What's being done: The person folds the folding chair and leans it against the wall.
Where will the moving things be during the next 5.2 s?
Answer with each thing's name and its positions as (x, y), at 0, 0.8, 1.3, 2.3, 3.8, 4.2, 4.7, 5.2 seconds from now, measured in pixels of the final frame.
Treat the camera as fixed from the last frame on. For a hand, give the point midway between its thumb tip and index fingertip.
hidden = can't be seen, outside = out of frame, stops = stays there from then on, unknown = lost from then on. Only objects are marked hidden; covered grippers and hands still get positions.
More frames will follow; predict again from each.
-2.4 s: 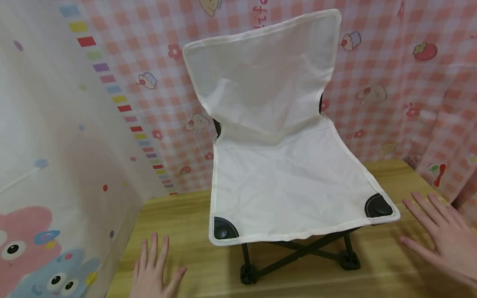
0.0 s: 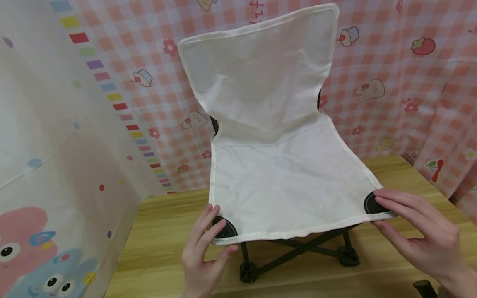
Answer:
left hand: (230, 229) (231, 229) (228, 228) (227, 228) (231, 224) (231, 223) stops
right hand: (369, 207) (368, 208) (368, 205) (367, 204) (366, 200) (364, 199) (363, 197) (361, 195)

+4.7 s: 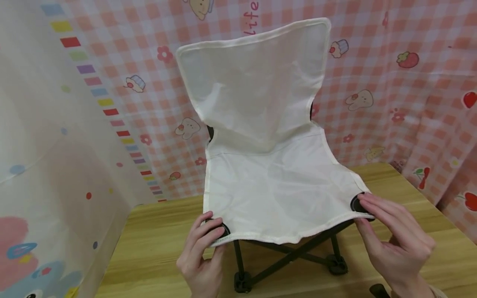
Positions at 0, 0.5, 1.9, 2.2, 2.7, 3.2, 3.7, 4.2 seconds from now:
left hand: (225, 229) (226, 227) (229, 223) (230, 223) (232, 220) (234, 219) (235, 215) (238, 213)

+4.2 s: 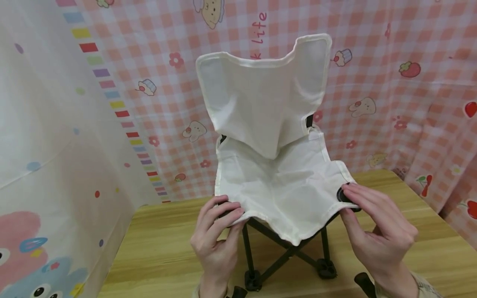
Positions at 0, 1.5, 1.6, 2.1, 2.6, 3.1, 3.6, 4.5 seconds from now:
left hand: (244, 212) (251, 202) (251, 201) (253, 198) (256, 196) (259, 194) (261, 192) (265, 188)
right hand: (339, 193) (329, 189) (328, 188) (324, 185) (322, 185) (318, 184) (315, 183) (307, 183)

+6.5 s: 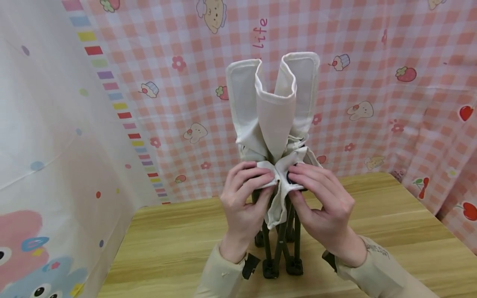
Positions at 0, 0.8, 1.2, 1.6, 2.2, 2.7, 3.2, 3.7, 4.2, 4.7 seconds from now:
left hand: (271, 178) (272, 177) (270, 181) (261, 185) (245, 192) (240, 205) (240, 222) (252, 240) (259, 249) (261, 262)
right hand: (287, 180) (285, 181) (288, 184) (293, 188) (313, 190) (322, 195) (318, 214) (307, 231) (300, 240) (301, 255)

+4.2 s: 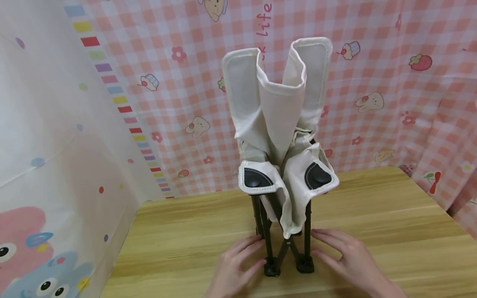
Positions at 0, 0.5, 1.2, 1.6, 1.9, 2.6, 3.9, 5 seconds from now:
white folding chair with dark frame: (281, 164) (281, 164) (281, 165) (280, 165) (280, 165) (280, 164) (277, 152) (272, 140)
left hand: (263, 246) (265, 259) (269, 267) (271, 270) (270, 271) (270, 267) (270, 255) (266, 236)
right hand: (305, 238) (306, 251) (301, 262) (301, 263) (301, 263) (303, 263) (297, 250) (291, 233)

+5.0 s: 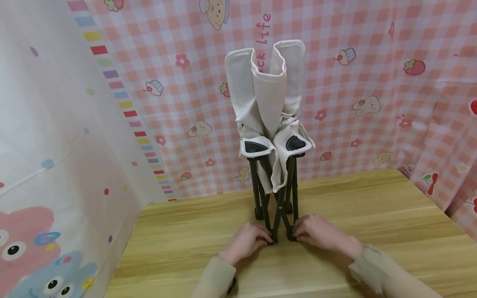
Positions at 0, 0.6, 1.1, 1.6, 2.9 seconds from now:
white folding chair with dark frame: (272, 142) (270, 136) (269, 132) (267, 129) (268, 128)
left hand: (267, 237) (266, 229) (265, 223) (265, 219) (265, 218)
right hand: (291, 234) (288, 225) (287, 218) (287, 215) (286, 213)

